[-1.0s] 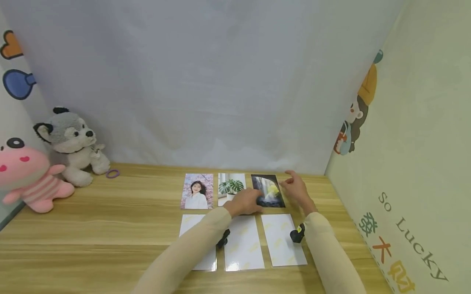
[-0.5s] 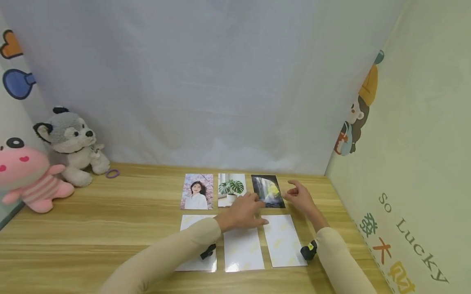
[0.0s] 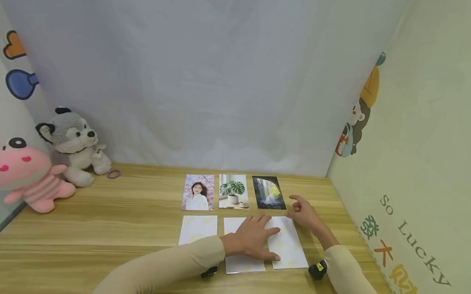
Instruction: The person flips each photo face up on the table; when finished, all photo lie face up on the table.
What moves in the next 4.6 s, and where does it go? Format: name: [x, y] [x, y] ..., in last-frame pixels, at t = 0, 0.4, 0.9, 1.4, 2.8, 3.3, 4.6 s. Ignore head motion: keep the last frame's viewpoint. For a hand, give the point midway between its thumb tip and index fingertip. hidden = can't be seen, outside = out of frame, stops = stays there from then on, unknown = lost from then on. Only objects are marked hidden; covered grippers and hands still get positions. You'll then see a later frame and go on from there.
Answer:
aurora photo: [286, 242] [286, 242] [286, 242] [286, 240] [288, 237] [287, 224] [287, 216]
left hand: [274, 238] [277, 244] [276, 247] [276, 247] [283, 244] [294, 243] [281, 214]
right hand: [281, 201] [283, 209] [284, 211] [285, 208] [286, 207] [292, 199] [291, 191]

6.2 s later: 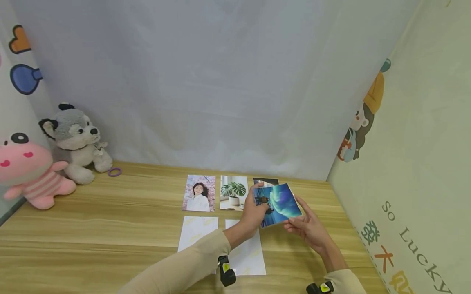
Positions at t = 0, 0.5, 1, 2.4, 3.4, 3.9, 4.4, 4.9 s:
aurora photo: [278, 205] [278, 208] [279, 217] [278, 225] [284, 237] [283, 241] stops
left hand: [261, 192] [266, 186] [268, 186] [270, 199] [268, 227] [268, 233] [268, 232] [251, 227]
right hand: [286, 203] [288, 204] [288, 201] [287, 208] [291, 220] [288, 226] [287, 229] [274, 212]

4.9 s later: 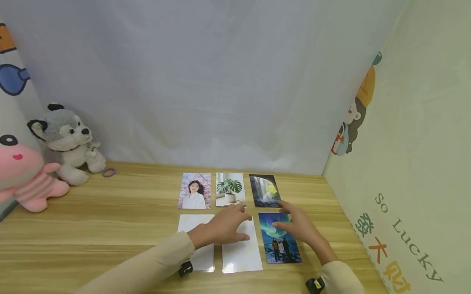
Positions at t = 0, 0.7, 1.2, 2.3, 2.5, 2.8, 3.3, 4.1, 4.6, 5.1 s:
red parrot photo: [241, 244] [241, 244] [242, 243] [246, 221] [246, 218] [244, 217] [241, 215] [235, 202] [238, 204] [239, 211]
left hand: [247, 223] [231, 246] [230, 247] [248, 227] [250, 224] [244, 211] [236, 203] [224, 191] [226, 193] [228, 214]
right hand: [270, 208] [246, 213] [248, 205] [255, 196] [254, 193] [253, 187] [250, 185] [246, 195] [250, 196] [253, 195]

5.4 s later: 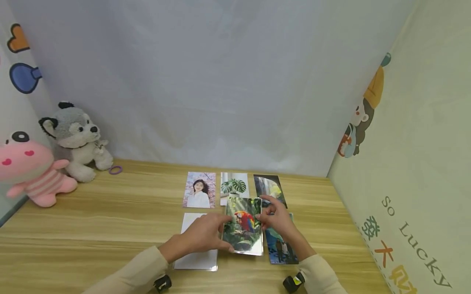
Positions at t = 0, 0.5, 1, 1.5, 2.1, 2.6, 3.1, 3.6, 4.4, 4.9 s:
red parrot photo: [243, 225] [242, 235] [241, 239] stops
sunlit jungle tree photo: [198, 241] [198, 241] [198, 241] [198, 241] [198, 241] [198, 240] [198, 239] [207, 219] [211, 213] [211, 206]
left hand: [231, 229] [231, 243] [229, 248] [219, 232] [195, 245] [195, 246] [195, 243] [211, 228] [212, 211] [207, 201]
right hand: [254, 202] [249, 210] [245, 216] [237, 208] [212, 211] [210, 201] [208, 210] [218, 194] [224, 186] [225, 186]

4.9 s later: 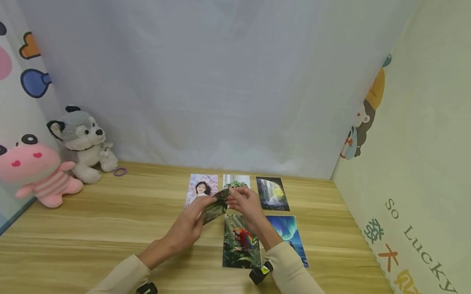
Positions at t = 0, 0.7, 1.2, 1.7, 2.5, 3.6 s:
sunlit jungle tree photo: [212, 207] [206, 202] [207, 202] [210, 207] [204, 221] [197, 239]
left hand: [208, 203] [196, 189] [196, 190] [198, 193] [192, 225] [189, 242]
right hand: [227, 188] [226, 190] [223, 194] [224, 195] [219, 200] [210, 214]

